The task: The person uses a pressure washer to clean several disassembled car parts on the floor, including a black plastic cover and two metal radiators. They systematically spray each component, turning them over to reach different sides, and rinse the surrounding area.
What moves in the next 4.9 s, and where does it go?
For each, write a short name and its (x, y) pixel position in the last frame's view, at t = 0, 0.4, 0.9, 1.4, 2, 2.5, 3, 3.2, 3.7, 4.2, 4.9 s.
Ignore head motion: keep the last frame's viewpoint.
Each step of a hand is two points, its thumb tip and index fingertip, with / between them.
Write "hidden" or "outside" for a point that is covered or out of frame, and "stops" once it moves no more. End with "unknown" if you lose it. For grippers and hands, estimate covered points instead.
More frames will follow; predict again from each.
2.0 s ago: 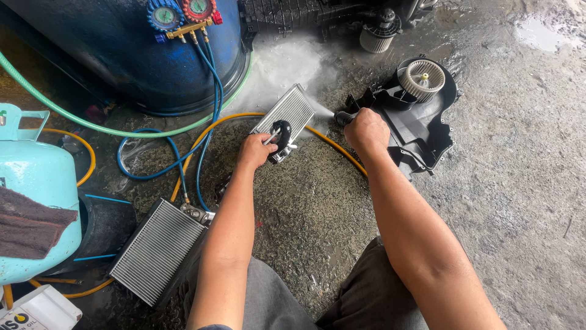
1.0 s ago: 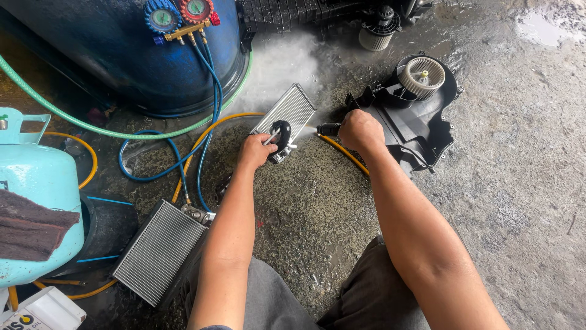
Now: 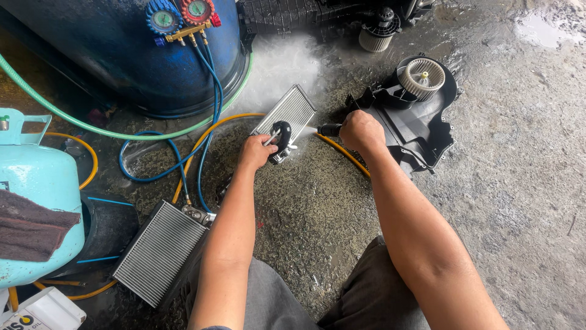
black pressure washer spray gun: (333, 130) (333, 130) (336, 127) (341, 120) (346, 119) (338, 125) (334, 132) (333, 134) (332, 133) (334, 120) (302, 132)
left hand: (276, 148)/(273, 140) (276, 148)/(273, 140) (277, 148)/(273, 140) (276, 149)/(273, 140) (277, 149)/(273, 141) (278, 149)/(274, 141) (278, 149)/(274, 141) (278, 149)/(274, 142) (278, 149)/(274, 141) (279, 155)/(275, 143) (291, 162)/(288, 150)
right hand: (347, 123)/(348, 127) (349, 124)/(347, 127) (348, 123)/(348, 124) (354, 126)/(356, 126) (358, 125)/(360, 124) (353, 126)/(356, 126) (349, 127)/(348, 129) (349, 128)/(348, 130) (348, 128)/(345, 130) (348, 121)/(348, 120) (314, 132)/(318, 133)

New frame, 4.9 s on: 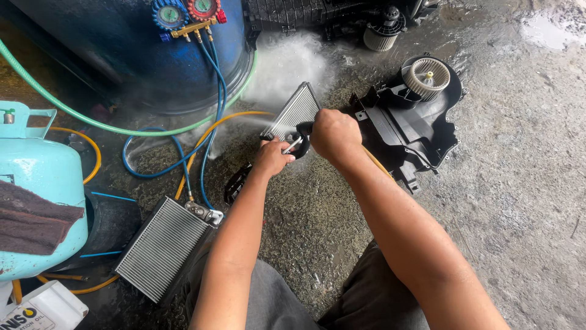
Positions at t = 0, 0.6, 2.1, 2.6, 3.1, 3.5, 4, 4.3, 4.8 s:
black pressure washer spray gun: (307, 130) (299, 136) (299, 131) (325, 121) (342, 118) (347, 120) (336, 131) (334, 136) (311, 157)
left hand: (294, 160)/(292, 148) (294, 160)/(290, 147) (292, 159)/(288, 147) (292, 158)/(291, 148) (291, 158)/(289, 148) (290, 157)/(288, 147) (289, 156)/(287, 146) (288, 155)/(285, 146) (281, 150)/(277, 142)
right hand: (319, 130)/(323, 131) (312, 140)/(316, 141) (313, 134)/(316, 134) (338, 124)/(338, 124) (351, 124)/(355, 122) (356, 127)/(362, 125) (347, 133)/(351, 133) (347, 135)/(350, 135) (321, 153)/(325, 145)

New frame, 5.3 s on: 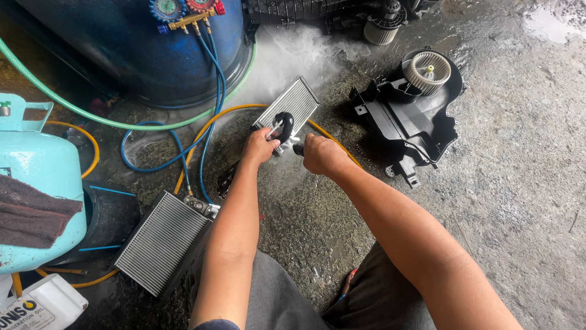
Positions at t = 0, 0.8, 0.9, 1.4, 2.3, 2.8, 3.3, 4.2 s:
small silver radiator with pipes: (287, 112) (288, 112) (288, 112) (288, 112) (288, 113) (288, 112) (289, 112) (302, 124)
black pressure washer spray gun: (300, 149) (300, 149) (301, 149) (328, 132) (340, 114) (318, 125) (306, 132) (322, 136)
left hand: (278, 142)/(274, 133) (278, 143)/(274, 134) (278, 143)/(274, 134) (279, 143)/(275, 135) (279, 143)/(275, 135) (268, 118)/(273, 131) (261, 115)/(267, 126) (328, 175)/(326, 166)
right hand: (312, 152)/(314, 147) (313, 153)/(314, 145) (313, 153)/(315, 145) (335, 134)/(342, 131) (347, 123)/(351, 119) (331, 124)/(337, 128) (325, 137)/(327, 142) (338, 135)/(341, 135)

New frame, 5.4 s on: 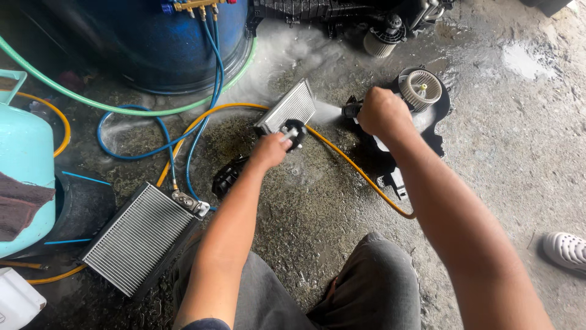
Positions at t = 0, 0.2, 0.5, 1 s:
small silver radiator with pipes: (288, 113) (282, 112) (277, 113) (277, 111)
black pressure washer spray gun: (353, 110) (338, 126) (311, 148) (312, 138)
left hand: (289, 142)/(285, 145) (261, 127)/(247, 115) (255, 130)/(234, 112) (160, 127)/(140, 114)
right hand: (368, 115)/(372, 111) (349, 127)/(353, 125) (321, 151)/(327, 151) (322, 141)/(329, 142)

